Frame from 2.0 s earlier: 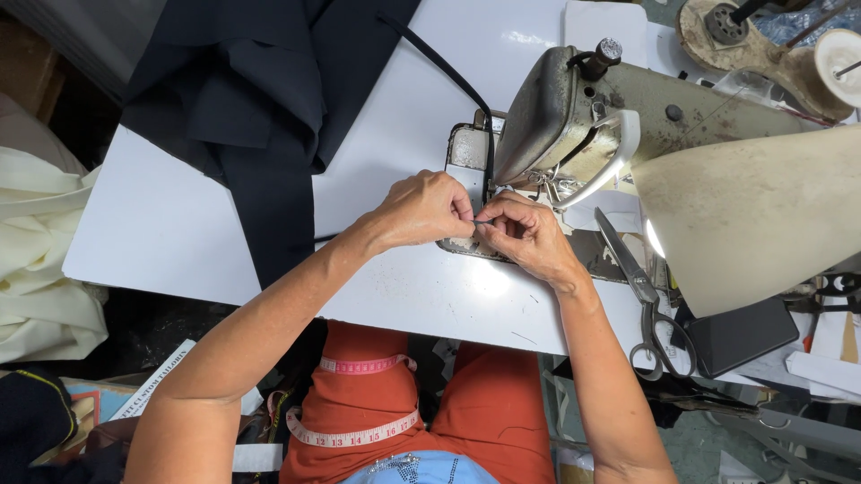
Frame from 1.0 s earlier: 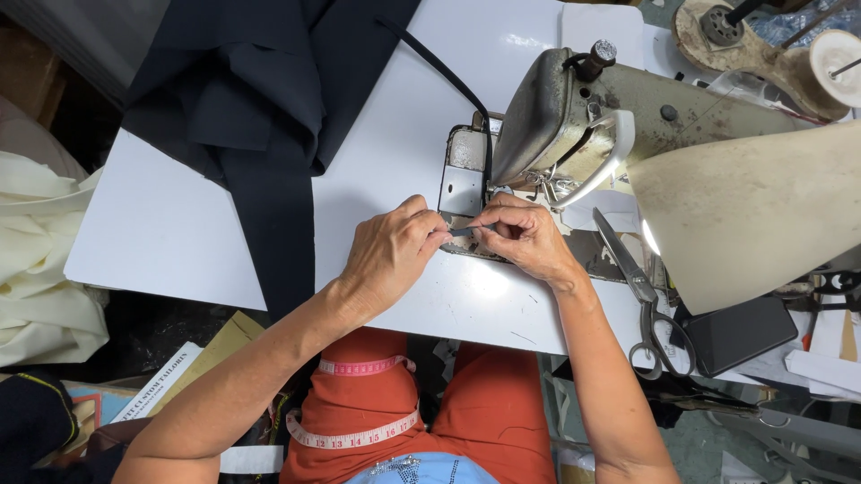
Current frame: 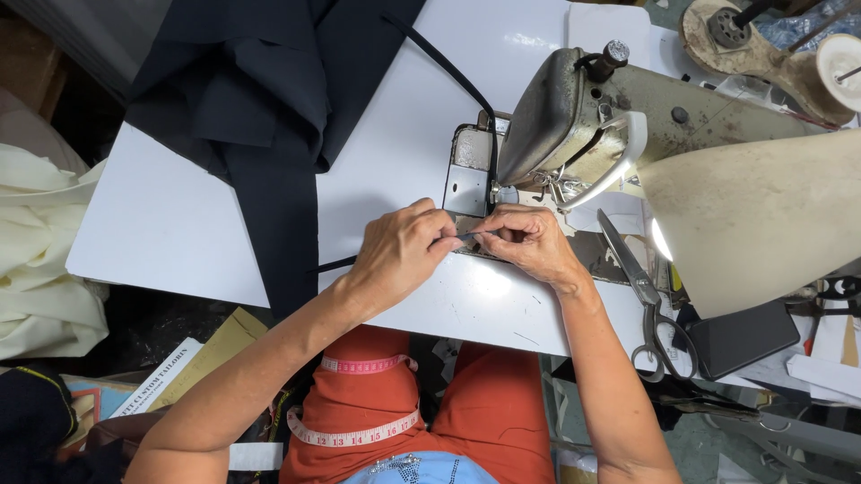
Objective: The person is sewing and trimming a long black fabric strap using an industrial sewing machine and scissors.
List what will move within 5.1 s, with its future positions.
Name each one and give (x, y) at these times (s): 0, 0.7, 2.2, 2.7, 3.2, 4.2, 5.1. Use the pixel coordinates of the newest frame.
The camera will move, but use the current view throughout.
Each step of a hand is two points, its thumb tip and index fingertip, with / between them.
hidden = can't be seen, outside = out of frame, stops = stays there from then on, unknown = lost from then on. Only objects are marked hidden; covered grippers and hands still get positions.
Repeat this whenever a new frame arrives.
long black fabric strap: (492, 179) (491, 179) (494, 182) (497, 191) (501, 172) (498, 141) (500, 129)
left hand: (449, 240)/(447, 240) (462, 242)/(459, 242) (477, 281)/(475, 289) (469, 202)/(484, 202) (477, 210)/(502, 211) (472, 227)/(492, 223) (476, 229)/(494, 221)
right hand: (476, 240)/(470, 235) (472, 242)/(473, 238) (487, 253)/(482, 256) (491, 273)/(485, 272) (491, 269)/(482, 269) (485, 270)/(475, 264) (491, 245)/(483, 245)

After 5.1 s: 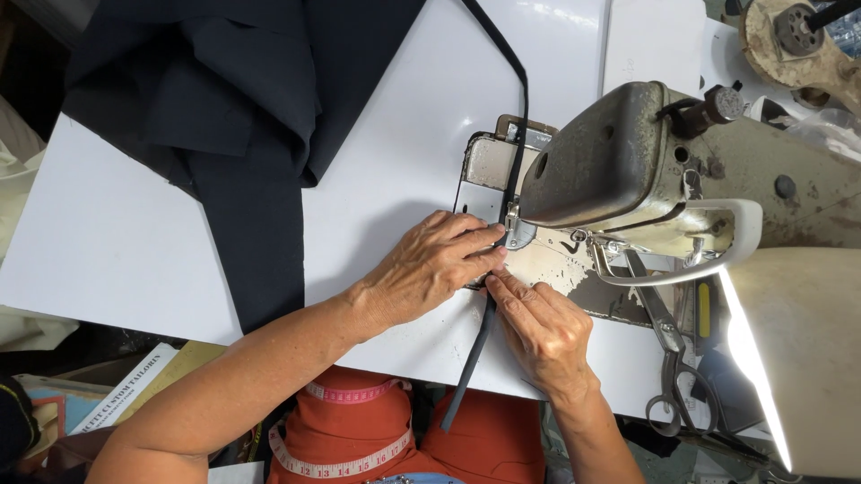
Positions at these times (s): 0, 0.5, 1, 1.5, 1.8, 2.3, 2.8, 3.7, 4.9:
left hand: (482, 260)/(503, 253) (470, 242)/(509, 241) (493, 253)/(502, 252) (498, 253)/(495, 258) (499, 266)/(497, 268) (465, 255)/(459, 251) (477, 272)/(475, 278) (486, 281)/(480, 284) (483, 310)/(463, 318)
right hand: (500, 288)/(490, 285) (507, 276)/(497, 272) (512, 285)/(505, 284) (525, 282)/(519, 262) (501, 259)/(495, 247) (486, 257)/(482, 250) (491, 253)/(482, 244) (501, 247)/(490, 237) (505, 283)/(483, 289)

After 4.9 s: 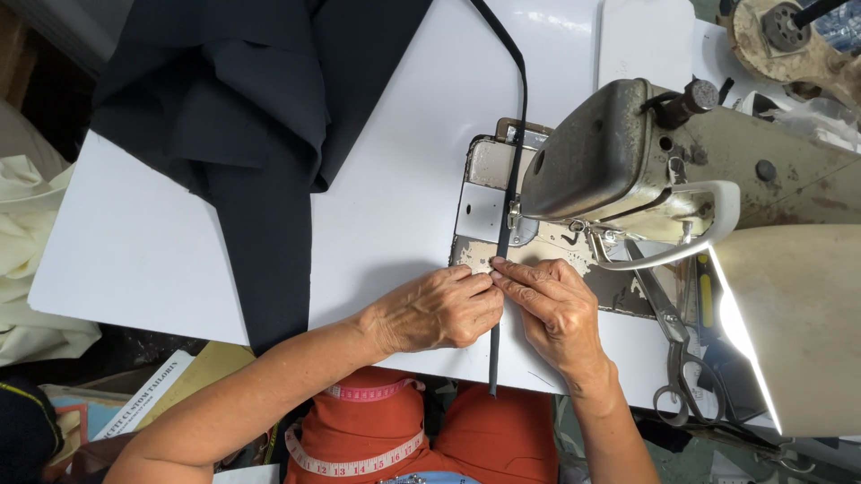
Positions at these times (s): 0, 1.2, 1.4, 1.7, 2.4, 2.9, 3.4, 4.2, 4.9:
long black fabric strap: (519, 137) (524, 132) (524, 128) (528, 126) stops
left hand: (493, 307)/(473, 316) (501, 253)/(495, 258) (507, 247)/(500, 250) (502, 252)/(497, 255) (500, 227)/(505, 222) (504, 241)/(497, 235) (506, 235)/(500, 224) (484, 248)/(482, 246) (481, 246)/(478, 249)
right hand: (514, 280)/(493, 286) (514, 266)/(512, 246) (509, 276)/(522, 265) (527, 262)/(523, 239) (512, 245)/(510, 234) (505, 248)/(512, 239) (506, 243)/(510, 234) (499, 251)/(499, 244) (498, 251)/(498, 245)

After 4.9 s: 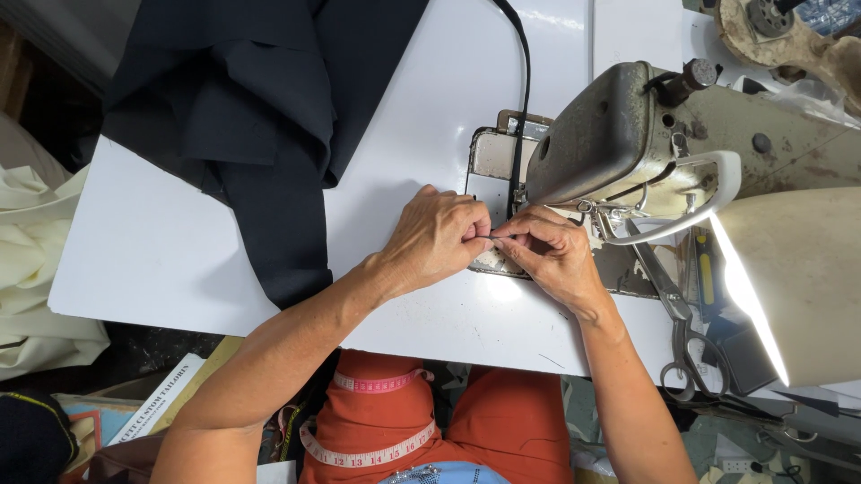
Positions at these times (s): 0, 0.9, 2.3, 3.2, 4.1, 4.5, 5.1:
left hand: (478, 240)/(475, 242) (502, 242)/(506, 208) (524, 246)/(529, 238) (526, 250)/(527, 243) (525, 246)/(521, 236) (528, 268)/(520, 263) (520, 257)/(522, 263)
right hand: (495, 243)/(495, 238) (511, 239)/(513, 229) (529, 240)/(546, 236) (527, 239)/(533, 241) (512, 234)/(519, 221) (515, 229)/(509, 220) (517, 250)/(511, 255)

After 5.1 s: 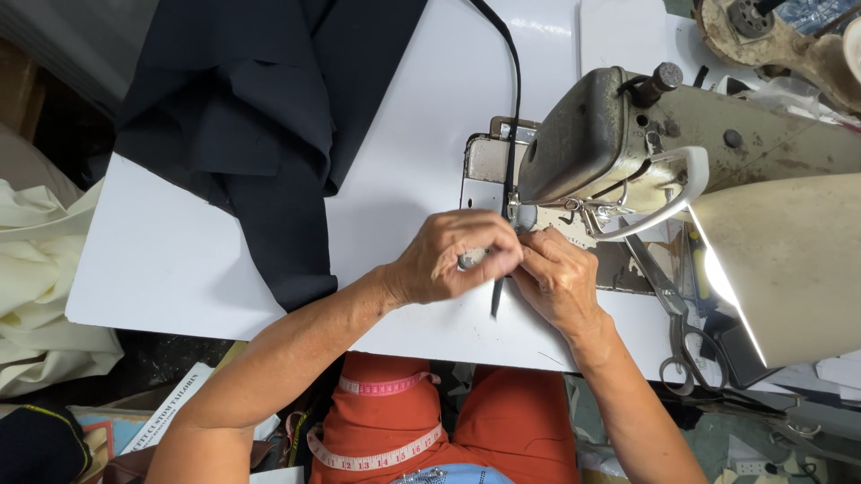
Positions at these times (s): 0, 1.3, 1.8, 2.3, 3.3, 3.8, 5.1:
left hand: (514, 257)/(517, 262) (490, 239)/(504, 240) (486, 240)/(502, 238) (486, 238)/(501, 236) (510, 246)/(503, 251) (508, 246)/(504, 250) (511, 253)/(510, 239)
right hand: (513, 251)/(507, 257) (511, 268)/(504, 271) (511, 263)/(501, 263) (508, 261)/(502, 260) (508, 245)/(508, 234) (509, 245)/(510, 246) (506, 246)/(510, 248)

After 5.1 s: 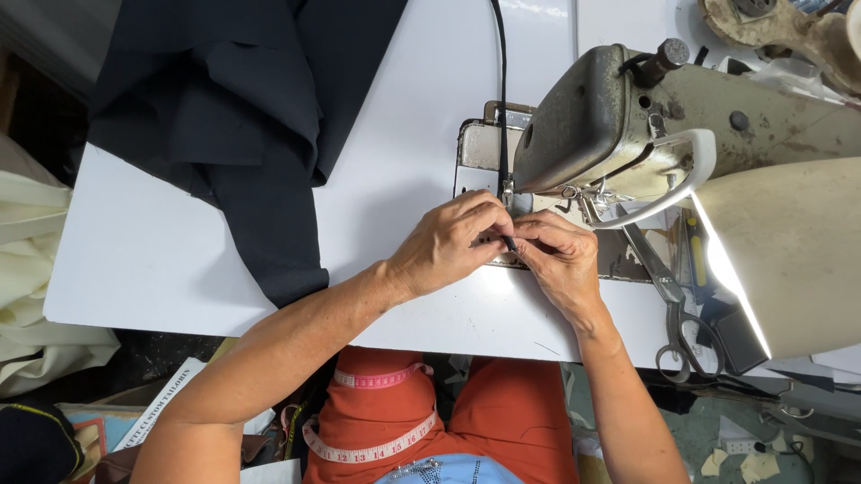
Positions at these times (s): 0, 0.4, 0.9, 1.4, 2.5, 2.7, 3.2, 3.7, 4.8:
left hand: (506, 245)/(505, 231) (511, 242)/(504, 242) (504, 258)/(499, 262) (496, 263)/(492, 270) (482, 236)/(500, 234) (482, 238)/(499, 234) (481, 239)/(498, 235) (481, 237)/(499, 235) (473, 233)/(500, 210)
right hand: (501, 238)/(505, 239) (501, 239)/(507, 239) (510, 237)/(506, 242) (519, 248)/(507, 267) (516, 261)/(498, 278) (516, 260)/(498, 275) (513, 256)/(498, 259) (519, 252)/(502, 241) (521, 246)/(504, 222)

